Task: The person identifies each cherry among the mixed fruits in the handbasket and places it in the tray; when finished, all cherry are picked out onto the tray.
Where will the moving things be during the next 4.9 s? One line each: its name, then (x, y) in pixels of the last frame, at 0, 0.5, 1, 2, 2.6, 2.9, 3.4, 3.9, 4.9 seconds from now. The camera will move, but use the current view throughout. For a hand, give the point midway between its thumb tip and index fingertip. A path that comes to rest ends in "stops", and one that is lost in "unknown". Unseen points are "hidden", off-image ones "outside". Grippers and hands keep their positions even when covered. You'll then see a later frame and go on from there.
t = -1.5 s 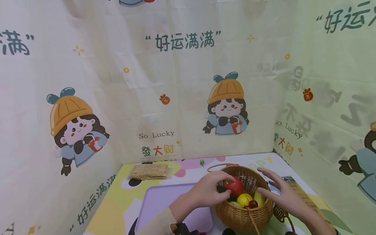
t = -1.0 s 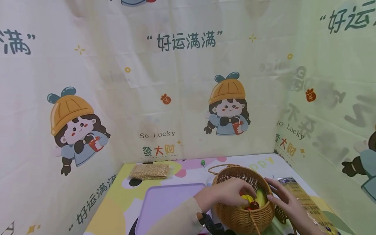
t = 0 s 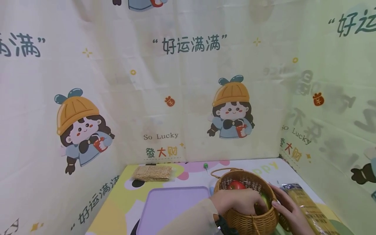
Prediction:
dark red cherry: hidden hidden (259, 197) (208, 177) (198, 189) (198, 196) stops
left hand: (266, 221) (268, 218) (264, 202) (211, 179) (201, 192) (201, 200) (201, 202) (200, 201) (235, 188)

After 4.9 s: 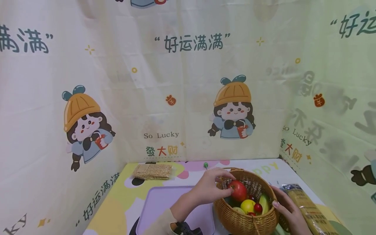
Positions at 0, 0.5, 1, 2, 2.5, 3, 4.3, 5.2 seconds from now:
red cherry: (258, 208) (258, 208) (258, 208) (259, 208) (258, 197) (251, 184) (194, 177) (179, 192)
left hand: (236, 188) (256, 199) (266, 212) (266, 216) (266, 205) (257, 186) (196, 179) (181, 195)

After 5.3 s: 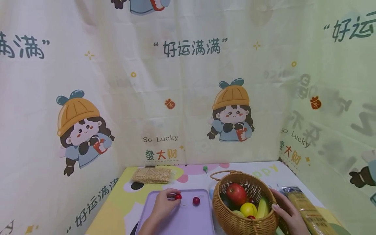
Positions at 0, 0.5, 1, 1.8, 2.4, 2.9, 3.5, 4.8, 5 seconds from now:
red cherry: (251, 217) (251, 217) (251, 217) (251, 217) hidden hidden (255, 215) (231, 182) (220, 179)
left hand: (180, 200) (180, 201) (182, 196) (242, 192) (257, 212) (259, 222) (260, 221) (236, 184) (225, 181)

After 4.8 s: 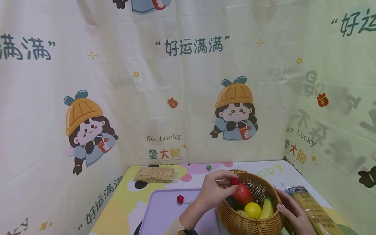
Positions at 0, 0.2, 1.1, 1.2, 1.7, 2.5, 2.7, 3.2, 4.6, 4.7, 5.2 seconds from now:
red cherry: (234, 181) (223, 179) (180, 187) (176, 188) (165, 196) (163, 200) stops
left hand: (239, 184) (228, 180) (182, 187) (178, 189) (167, 198) (165, 202) (168, 196) (195, 185) (265, 212) (266, 216) (268, 226)

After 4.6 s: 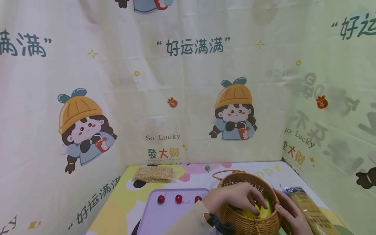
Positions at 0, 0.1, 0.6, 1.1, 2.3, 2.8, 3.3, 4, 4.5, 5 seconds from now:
red cherry: hidden hidden hidden hidden (250, 196) (227, 189) (205, 202) (201, 220) (199, 215) (199, 215)
left hand: (263, 214) (264, 218) (266, 228) (268, 226) (257, 201) (232, 192) (209, 205) (204, 225) (203, 216) (206, 199)

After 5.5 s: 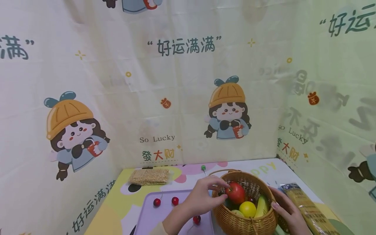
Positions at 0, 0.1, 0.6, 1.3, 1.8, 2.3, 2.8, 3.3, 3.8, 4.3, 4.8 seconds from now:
red cherry: hidden hidden hidden hidden hidden hidden (264, 208) (252, 194) (231, 196) (200, 200) (180, 210)
left hand: (230, 194) (236, 196) (256, 201) (271, 217) (269, 223) (269, 222) (270, 213) (258, 198) (235, 198) (203, 202) (183, 212)

